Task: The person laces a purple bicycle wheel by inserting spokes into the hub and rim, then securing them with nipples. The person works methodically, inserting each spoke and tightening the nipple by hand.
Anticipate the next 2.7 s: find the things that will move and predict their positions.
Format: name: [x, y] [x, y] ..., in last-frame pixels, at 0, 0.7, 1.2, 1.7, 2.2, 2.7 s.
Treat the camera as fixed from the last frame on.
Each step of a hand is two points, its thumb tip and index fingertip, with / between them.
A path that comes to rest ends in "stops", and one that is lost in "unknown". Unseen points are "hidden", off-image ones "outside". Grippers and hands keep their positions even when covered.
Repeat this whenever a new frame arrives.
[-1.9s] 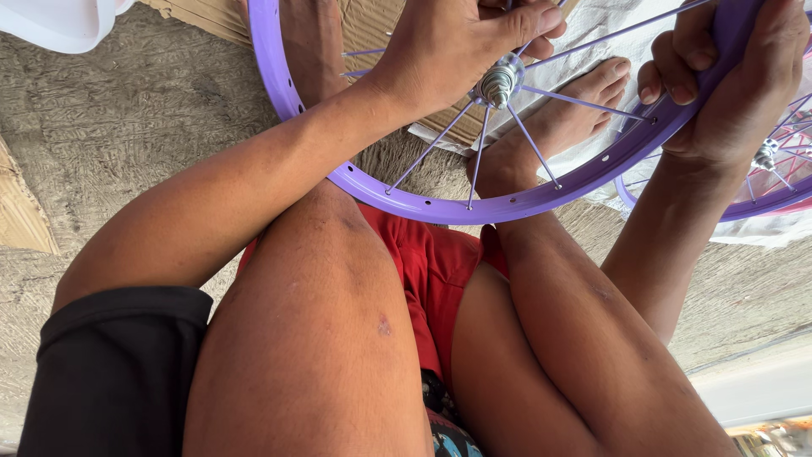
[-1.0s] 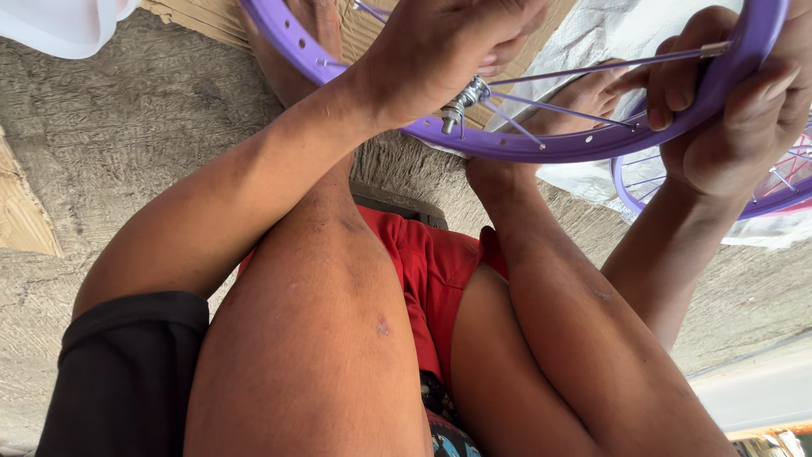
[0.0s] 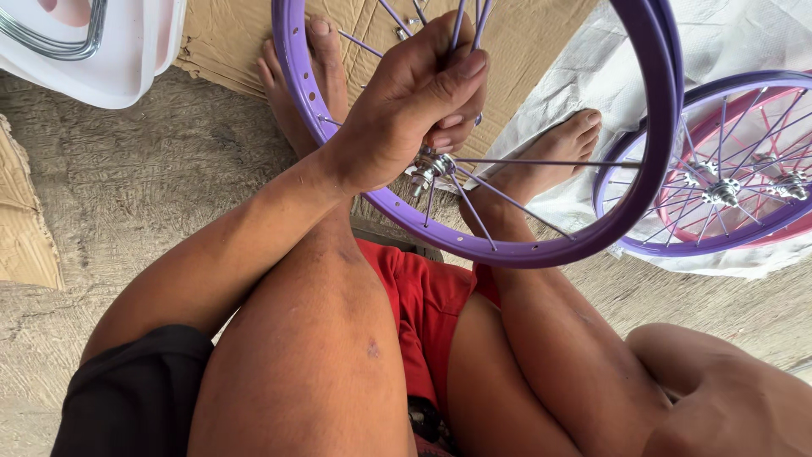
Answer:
purple spoked bicycle wheel: [476, 108] [455, 88] [447, 70] [467, 96] [469, 113] [474, 116]
left hand: [476, 64]/[450, 92] [433, 16]/[423, 67] [441, 29]/[428, 64] [511, 29]/[518, 31] [513, 36]/[524, 40] [521, 37]/[532, 53]

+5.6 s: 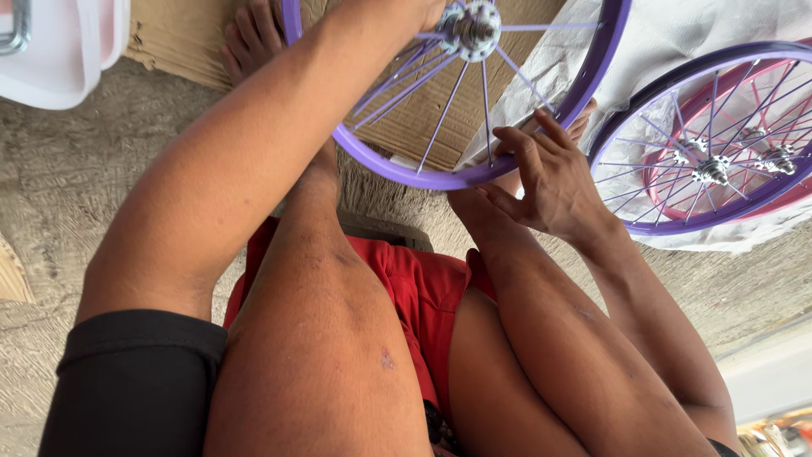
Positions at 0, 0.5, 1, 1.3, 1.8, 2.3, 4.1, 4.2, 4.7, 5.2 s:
purple spoked bicycle wheel: [463, 32] [460, 45] [471, 55] [468, 60] [478, 67] [481, 72] [507, 94] [505, 102] [507, 123] [486, 124]

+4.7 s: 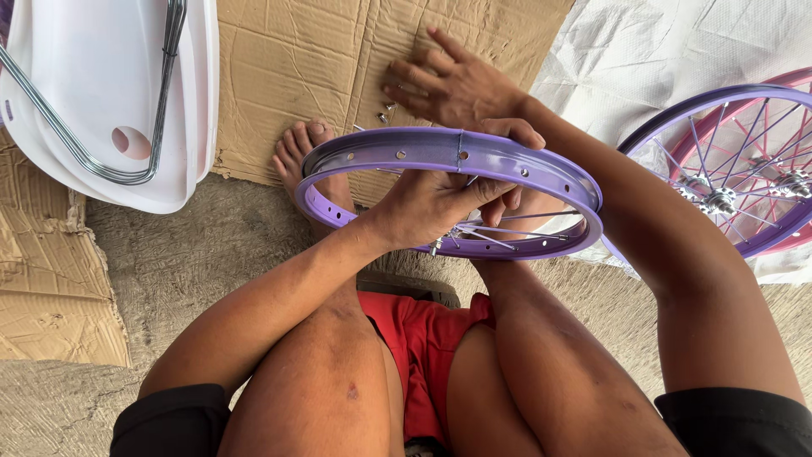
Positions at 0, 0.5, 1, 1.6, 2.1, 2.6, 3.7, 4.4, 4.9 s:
purple spoked bicycle wheel: [448, 193] [434, 195] [422, 194] [441, 199] [445, 198] [445, 196] [441, 197] stops
small silver spoke nipple: [439, 54] [460, 52] [487, 50] [517, 206] [522, 207] [523, 202] [520, 206] hidden hidden
left hand: [512, 181]/[530, 167] [497, 189]/[514, 179] [490, 187]/[521, 153] [495, 217]/[529, 194] [501, 216]/[535, 184] [501, 217]/[534, 195] [497, 221]/[527, 204] [503, 215]/[539, 194] [502, 217]/[538, 184]
right hand: [422, 124]/[388, 88] [425, 103]/[400, 76] [485, 62]/[496, 51] [548, 241]/[545, 216] [534, 244]/[539, 214] [548, 245]/[539, 207] [543, 243]/[529, 207] [551, 243]/[528, 194] [548, 242]/[524, 191]

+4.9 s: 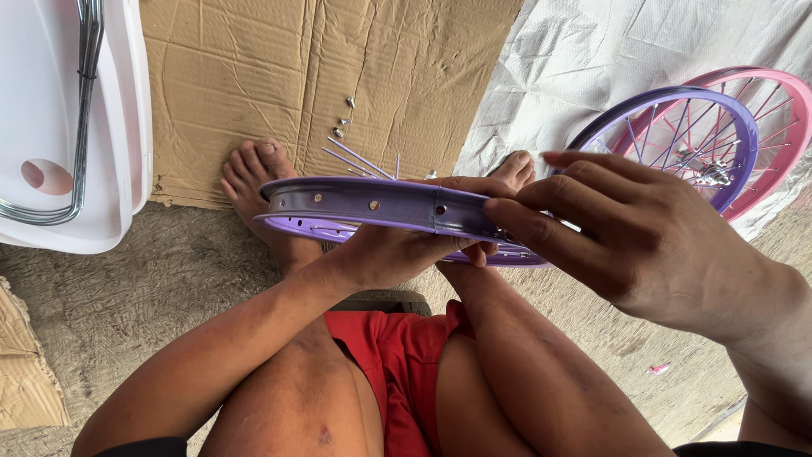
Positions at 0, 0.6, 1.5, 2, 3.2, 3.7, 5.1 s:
purple spoked bicycle wheel: [416, 221] [411, 213] [410, 177] stops
left hand: [483, 237]/[513, 200] [481, 237]/[509, 190] [495, 164]/[508, 164] [499, 172]/[502, 153] [499, 161]/[507, 152] [494, 162]/[505, 166] [492, 162]/[502, 164]
right hand: [531, 260]/[503, 210] [528, 259]/[500, 215] [536, 126]/[525, 94] [534, 123]/[526, 106] [530, 124]/[523, 110] stops

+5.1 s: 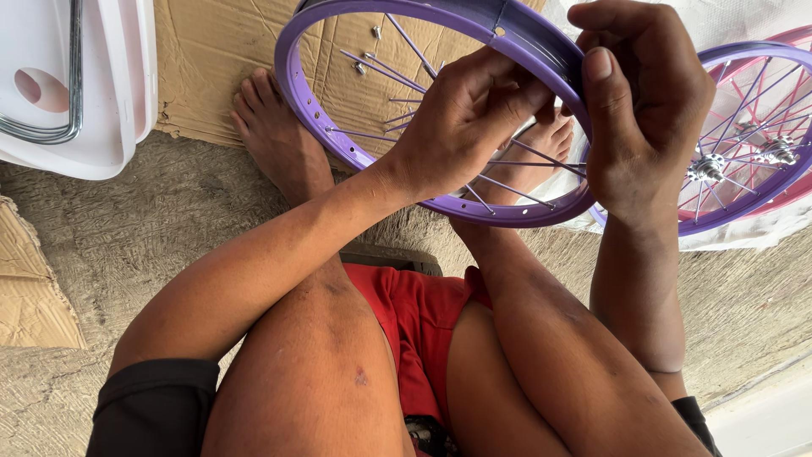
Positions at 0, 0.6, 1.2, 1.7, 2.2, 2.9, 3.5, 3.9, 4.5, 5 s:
purple spoked bicycle wheel: [441, 108] [443, 100] [450, 106] [447, 103] [446, 135] [441, 134] [439, 136] [424, 137] [433, 164] [416, 227]
left hand: [543, 92]/[554, 97] [498, 111]/[502, 93] [469, 71]/[460, 43] [474, 41]/[463, 57] [503, 44]/[495, 59] [495, 45]/[496, 57] [494, 49]/[493, 57] [486, 72]/[502, 67] [542, 161]/[551, 149] [483, 295]/[523, 248]
right hand: [598, 45]/[585, 32] [615, 45]/[595, 24] [572, 86]/[573, 12] [579, 84]/[572, 23] [632, 38]/[573, 43] [632, 46]/[569, 44] [630, 54]/[564, 42] [571, 151]/[546, 89] [562, 77]/[515, 68] [387, 94]/[370, 58]

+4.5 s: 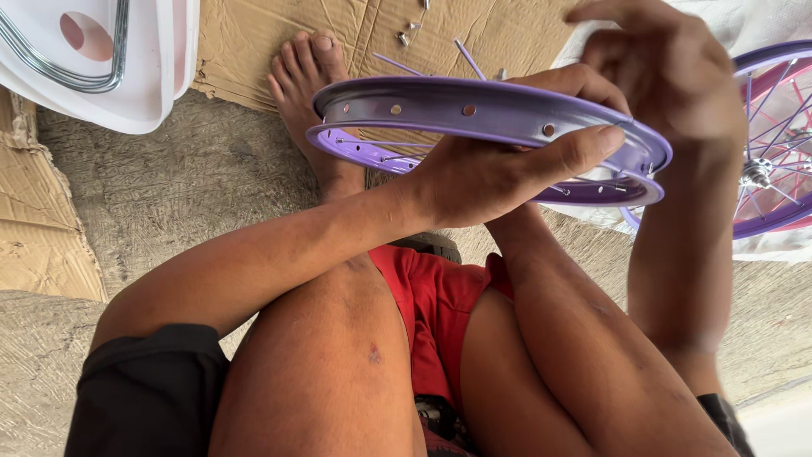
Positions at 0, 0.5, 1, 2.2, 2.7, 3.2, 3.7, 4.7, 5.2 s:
purple spoked bicycle wheel: [488, 140] [469, 204] [464, 199] [453, 195] [453, 195] [456, 189] [466, 133] [491, 132] [493, 133]
small silver spoke nipple: [414, 25] hidden hidden [505, 232] hidden hidden hidden hidden hidden
left hand: [612, 144]/[617, 133] [539, 278]/[577, 234] [394, 34]/outside [332, 57]/[312, 28] [332, 57]/[310, 25] [332, 52]/[315, 25] [545, 169]/[557, 132] [557, 152]/[564, 109] [557, 146]/[569, 119]
right hand: [633, 58]/[575, 48] [430, 69]/[417, 29] [456, 43]/[451, 22] [549, 268]/[535, 231] [542, 249]/[530, 224] [557, 227]/[541, 194] [575, 139]/[580, 112] [637, 119]/[644, 113] [645, 118]/[652, 110]

